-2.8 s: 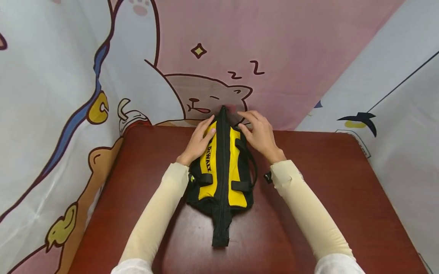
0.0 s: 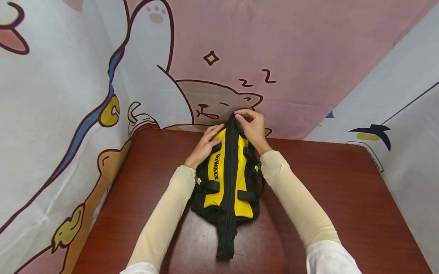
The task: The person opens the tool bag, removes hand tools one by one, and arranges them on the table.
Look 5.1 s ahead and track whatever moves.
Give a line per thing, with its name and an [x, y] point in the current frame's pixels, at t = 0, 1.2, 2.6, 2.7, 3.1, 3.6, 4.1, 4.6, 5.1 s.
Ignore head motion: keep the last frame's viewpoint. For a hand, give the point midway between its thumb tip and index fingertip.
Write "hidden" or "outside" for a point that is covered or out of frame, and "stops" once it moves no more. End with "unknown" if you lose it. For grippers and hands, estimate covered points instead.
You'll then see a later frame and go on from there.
left hand: [227, 131] [225, 130] [225, 129] [224, 129] [224, 128] [223, 128] [223, 133] [229, 156] [226, 147]
right hand: [240, 114] [238, 136] [239, 189] [238, 193] [238, 206] [237, 225] [235, 229] [234, 228] [238, 221]

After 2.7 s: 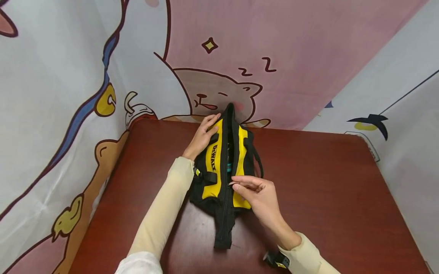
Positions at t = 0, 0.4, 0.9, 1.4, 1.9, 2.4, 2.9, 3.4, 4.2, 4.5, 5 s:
left hand: [223, 120] [223, 119] [222, 120] [222, 124] [228, 147] [225, 138] [223, 131] [222, 130] [221, 137] [222, 139] [221, 151]
right hand: [238, 183] [238, 196] [236, 214] [234, 218] [234, 217] [237, 211] [240, 205] [240, 218] [258, 167] [255, 157] [254, 156]

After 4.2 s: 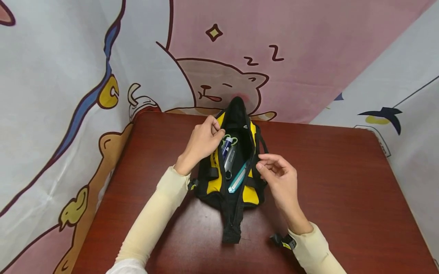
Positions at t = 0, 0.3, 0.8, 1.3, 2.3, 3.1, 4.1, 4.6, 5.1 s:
left hand: [225, 130] [226, 133] [225, 145] [214, 147] [194, 147] [196, 149] stops
right hand: [264, 162] [260, 151] [259, 151] [273, 157] [290, 160] [292, 157] [288, 143] [263, 139] [240, 155]

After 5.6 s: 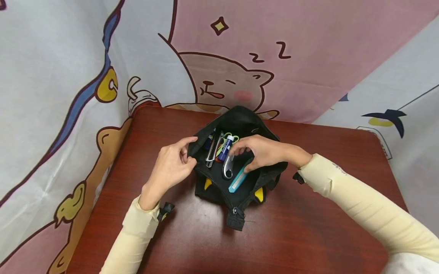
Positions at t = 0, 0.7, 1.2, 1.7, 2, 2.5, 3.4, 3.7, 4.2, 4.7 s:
teal utility knife: [242, 175] [242, 175] [241, 175] [240, 176] [240, 176] [240, 174] [235, 158] [242, 143] [273, 125] [305, 128]
right hand: [241, 164] [245, 170] [245, 172] [246, 174] [248, 175] [246, 175] [241, 160] [249, 146] [281, 131] [311, 128]

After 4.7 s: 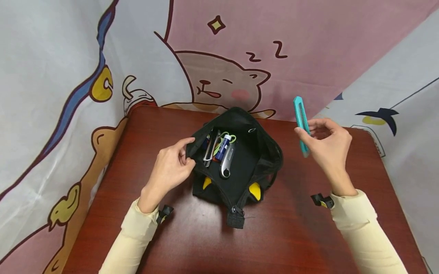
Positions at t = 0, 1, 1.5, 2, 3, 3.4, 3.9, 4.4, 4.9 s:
teal utility knife: [302, 126] [297, 162] [290, 170] stops
right hand: [307, 127] [304, 161] [296, 169] [295, 169] [305, 152] [296, 133] [254, 132] [236, 135] [227, 144]

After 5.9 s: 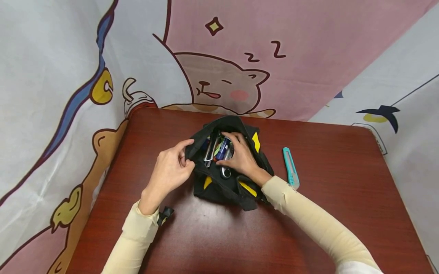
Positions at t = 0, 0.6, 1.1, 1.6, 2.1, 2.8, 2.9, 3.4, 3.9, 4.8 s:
blue and white glue stick: [223, 149] [223, 150] [223, 150] [225, 149] [232, 149] [247, 147] [255, 148] [287, 150] [299, 156] [307, 164]
right hand: [224, 147] [224, 146] [224, 147] [227, 148] [234, 149] [251, 148] [259, 149] [292, 152] [306, 157] [313, 165]

